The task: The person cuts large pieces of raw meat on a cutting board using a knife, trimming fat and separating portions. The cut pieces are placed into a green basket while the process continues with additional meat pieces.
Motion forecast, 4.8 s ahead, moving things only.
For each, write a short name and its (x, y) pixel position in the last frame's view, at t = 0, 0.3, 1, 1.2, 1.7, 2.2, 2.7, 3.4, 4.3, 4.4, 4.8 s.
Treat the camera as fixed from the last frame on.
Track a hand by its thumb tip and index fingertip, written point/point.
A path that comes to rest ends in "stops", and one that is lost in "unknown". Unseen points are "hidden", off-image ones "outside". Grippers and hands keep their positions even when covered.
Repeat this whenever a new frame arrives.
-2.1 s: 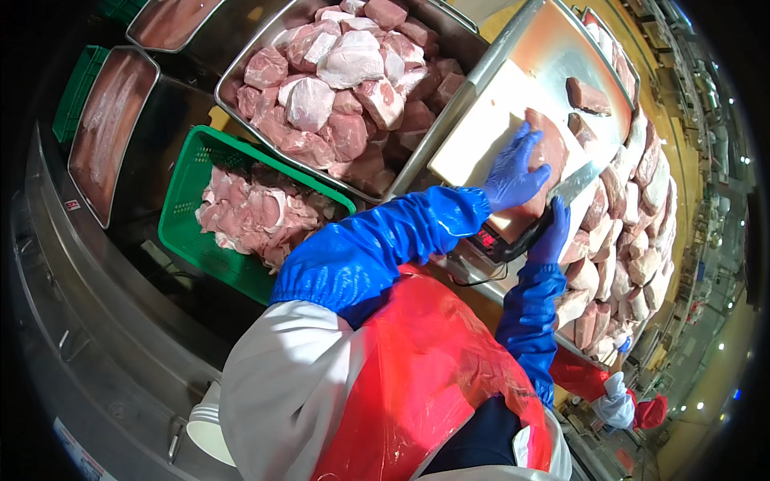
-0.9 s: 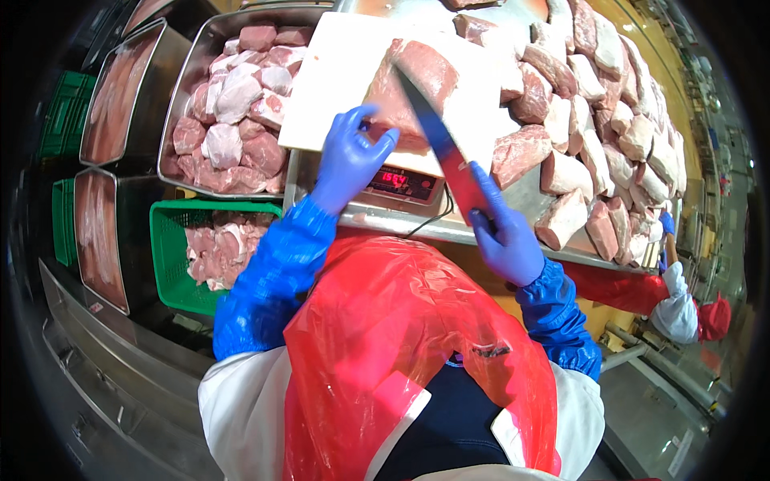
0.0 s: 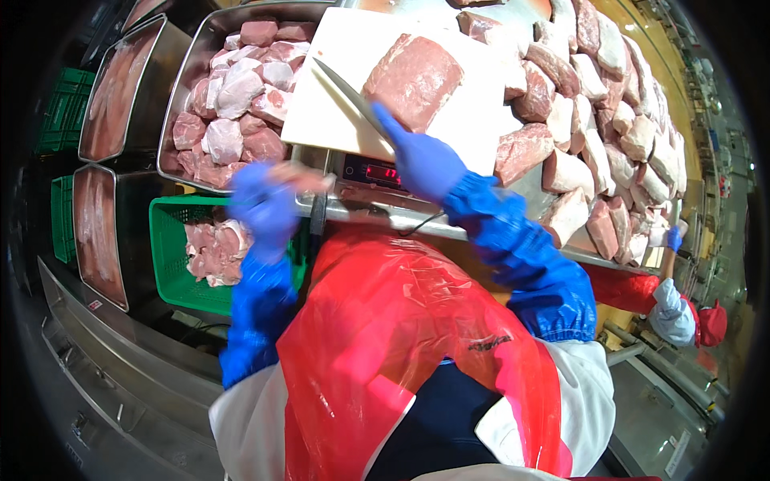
large black-handled knife: (367, 111) (481, 61) (402, 111) (433, 181) (386, 79) (381, 57) (439, 184) (459, 124) (450, 180) (443, 128) (410, 164)
thick pink pork loin piece: (413, 82) (419, 86) (439, 94) (439, 94) (439, 94) (439, 94) (439, 94) (387, 107) (402, 90) stops
thin meat trimming: hidden hidden hidden hidden (375, 124) (369, 112) (172, 124) hidden hidden hidden hidden
left hand: (276, 173)/(279, 181) (279, 162)/(259, 140) (387, 129)/(388, 125) (381, 129)/(380, 126) (381, 128)/(375, 122) (357, 123)/(352, 118) (197, 145)/(193, 139) (363, 82)/(356, 66) (350, 130)/(347, 123) (355, 141)/(356, 129) (350, 140)/(349, 135)
right hand: (406, 159)/(380, 105) (470, 35)/(490, 11) (429, 172)/(429, 126) (470, 235)/(465, 197) (404, 148)/(410, 96) (388, 124)/(392, 65) (476, 245)/(469, 195) (450, 165)/(466, 132) (500, 239)/(479, 196) (477, 209)/(475, 152) (466, 228)/(435, 179)

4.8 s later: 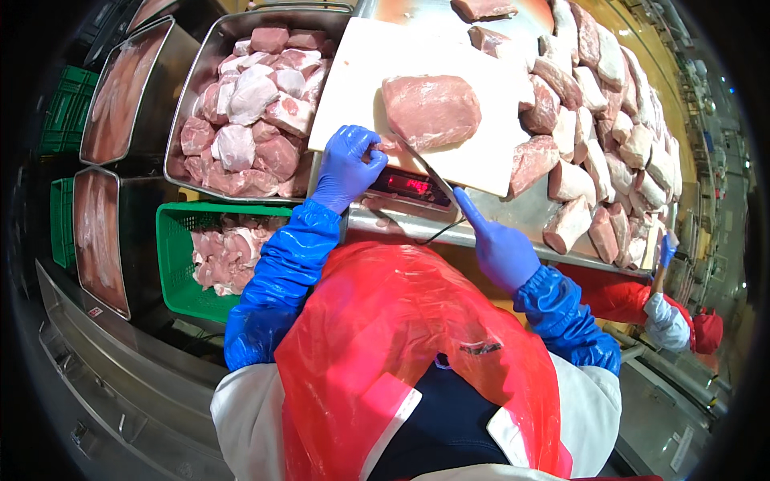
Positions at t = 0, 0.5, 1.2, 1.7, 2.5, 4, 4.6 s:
large black-handled knife: (433, 176) (474, 139) (417, 106) (464, 119) (411, 152) (494, 89) (562, 225)
thick pink pork loin piece: (431, 112) (431, 112) (431, 112) (431, 112) (431, 112) (439, 94) hidden
thin meat trimming: (387, 146) (278, 253) hidden hidden hidden hidden hidden
thin meat trimming: hidden hidden hidden (382, 102) (373, 117) hidden hidden
left hand: (376, 150)/(375, 145) (275, 257)/(272, 244) (374, 143)/(372, 138) (386, 115)/(380, 110) (350, 108)/(343, 105) (256, 222)/(235, 199) (527, 190)/(538, 156)
right hand: (485, 238)/(457, 190) (477, 168)/(491, 129) (440, 171)/(440, 124) (468, 181)/(488, 128) (418, 228)/(425, 167) (488, 82)/(521, 75) (552, 227)/(546, 230)

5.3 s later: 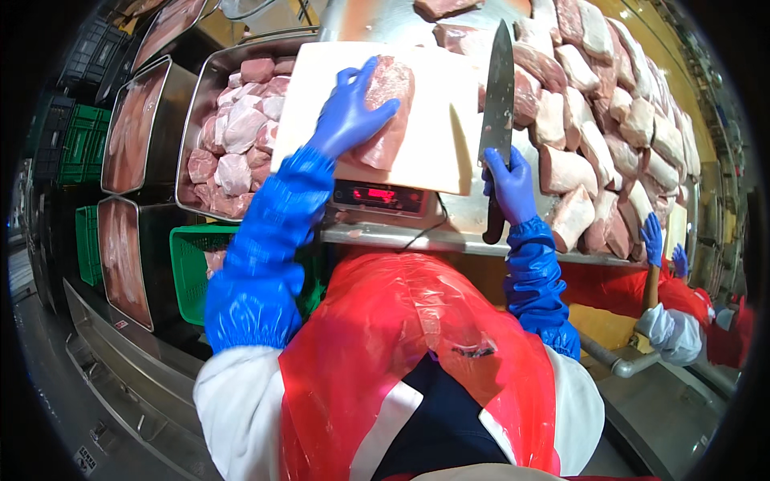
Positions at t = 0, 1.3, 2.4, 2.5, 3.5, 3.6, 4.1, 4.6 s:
large black-handled knife: (497, 126) (365, 152) (404, 126) (420, 122) (391, 144) (415, 175) (413, 134) (422, 180)
left hand: (391, 106)/(368, 64) (343, 153)/(339, 151) (240, 239)/(235, 227) (248, 251)/(242, 235) (361, 139)/(359, 134) (359, 138)/(358, 133) (377, 158)/(373, 147) (349, 149)/(340, 147)
right hand: (488, 150)/(485, 157) (407, 196)/(391, 151) (405, 162)/(418, 116) (422, 157)/(438, 115) (430, 204)/(419, 159) (454, 226)/(439, 184) (435, 187)/(438, 136) (489, 242)/(455, 193)

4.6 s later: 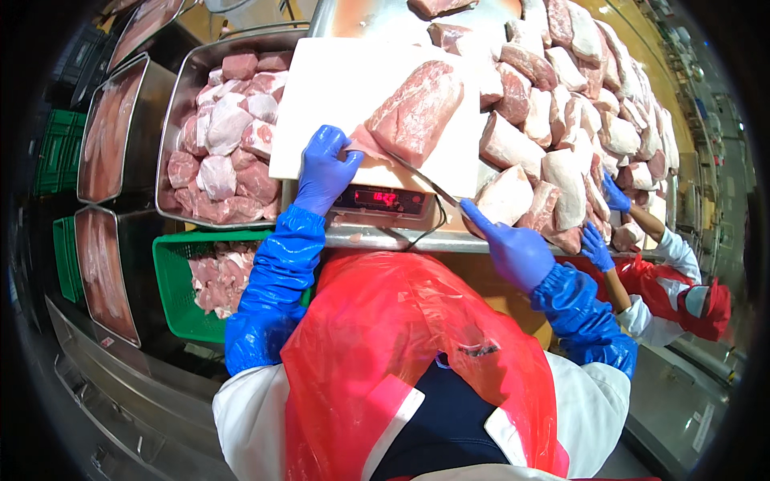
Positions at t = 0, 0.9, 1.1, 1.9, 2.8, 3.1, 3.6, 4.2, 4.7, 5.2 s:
large black-handled knife: (431, 184) (468, 204) (398, 143) (411, 191) (412, 174) (469, 146) (509, 177) (431, 114) (462, 77) (389, 159)
long marbled pork loin piece: (414, 112) (414, 112) (414, 112) (414, 112) (414, 112) (414, 112) (414, 112) (372, 130) (395, 116) (399, 114)
thin meat trimming: (366, 143) (337, 131) (350, 146) (319, 162) (221, 182) hidden hidden hidden hidden hidden
left hand: (354, 150)/(345, 148) (317, 133)/(307, 136) (339, 163)/(327, 164) (308, 181)/(300, 186) (221, 172)/(217, 178) (233, 233)/(222, 218) (365, 158)/(362, 142) (350, 116)/(330, 99) (361, 152)/(350, 122) (361, 159)/(359, 153)
right hand: (495, 243)/(465, 197) (520, 259)/(492, 219) (438, 216)/(425, 155) (475, 235)/(444, 199) (464, 208)/(431, 175) (492, 191)/(489, 149) (497, 222)/(524, 181) (422, 114)/(425, 114) (448, 90)/(451, 89) (424, 210)/(415, 166)

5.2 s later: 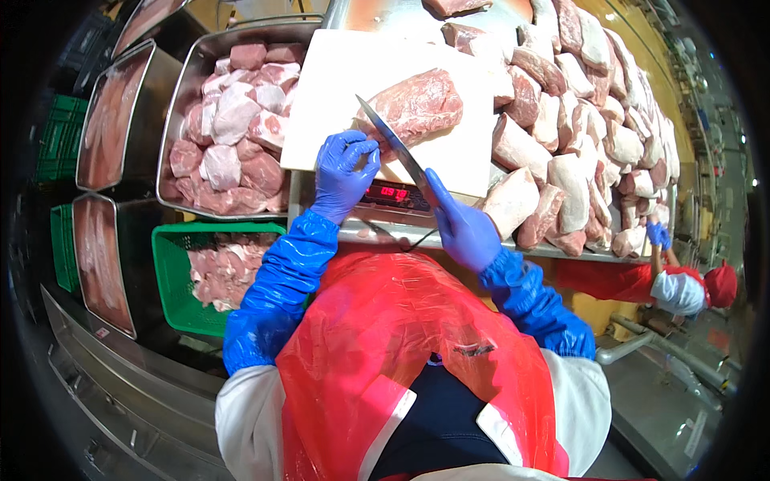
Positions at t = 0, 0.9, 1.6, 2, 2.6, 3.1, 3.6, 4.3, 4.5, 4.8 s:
large black-handled knife: (403, 154) (442, 189) (367, 125) (478, 180) (495, 75) (388, 76) (522, 139) (405, 45) (396, 91) (502, 94)
long marbled pork loin piece: (411, 111) (411, 111) (411, 111) (411, 111) (411, 111) (335, 112) (390, 100) (377, 96) (342, 122) (350, 119)
left hand: (373, 154)/(372, 147) (370, 150)/(371, 142) (373, 161)/(368, 160) (348, 100)/(348, 78) (311, 195)/(278, 167) (285, 96)/(319, 89) (388, 133)/(393, 69) (363, 147)/(353, 86) (334, 150)/(316, 93) (246, 135)/(238, 110)
right hand: (436, 207)/(429, 163) (488, 249)/(471, 208) (410, 191)/(392, 138) (497, 239)/(502, 194) (484, 70)/(487, 54) (383, 58)/(392, 31) (519, 148)/(536, 124) (399, 47)/(406, 24) (393, 89)/(403, 58) (497, 101)/(513, 76)

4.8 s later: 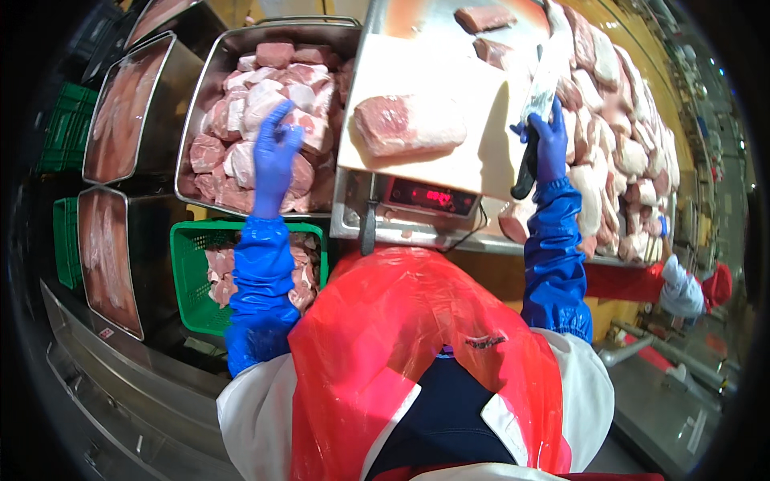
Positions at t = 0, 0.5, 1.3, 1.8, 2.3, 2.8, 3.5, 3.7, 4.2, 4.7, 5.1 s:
large black-handled knife: (535, 111) (568, 143) (434, 120) (577, 247) (568, 209) (485, 128) (467, 138) (450, 124) (513, 172) (439, 132) (473, 191)
fat-capped pork loin piece: (517, 219) (517, 219) (517, 219) (549, 211) (558, 233) (454, 126) (474, 121) stops
pink meat end slice: hidden hidden hidden hidden hidden hidden hidden hidden (411, 126) (420, 127) (431, 152)
left hand: (299, 131)/(288, 106) (272, 123)/(264, 102) (237, 156)/(233, 147) (524, 238)/(542, 205) (512, 208)/(516, 189) (422, 101)/(424, 94) (419, 165)/(420, 152) (431, 162)/(432, 154) (424, 137)/(408, 123) (417, 145)/(412, 133) (400, 125)/(397, 117)
right hand: (532, 117)/(544, 94) (566, 141)/(576, 122) (434, 138)/(443, 93) (564, 252)/(561, 253) (562, 217)/(555, 211) (490, 119)/(482, 120) (483, 176)/(482, 151) (463, 169)/(467, 127) (526, 227)/(527, 177) (459, 194)/(456, 135) (502, 256)/(485, 203)

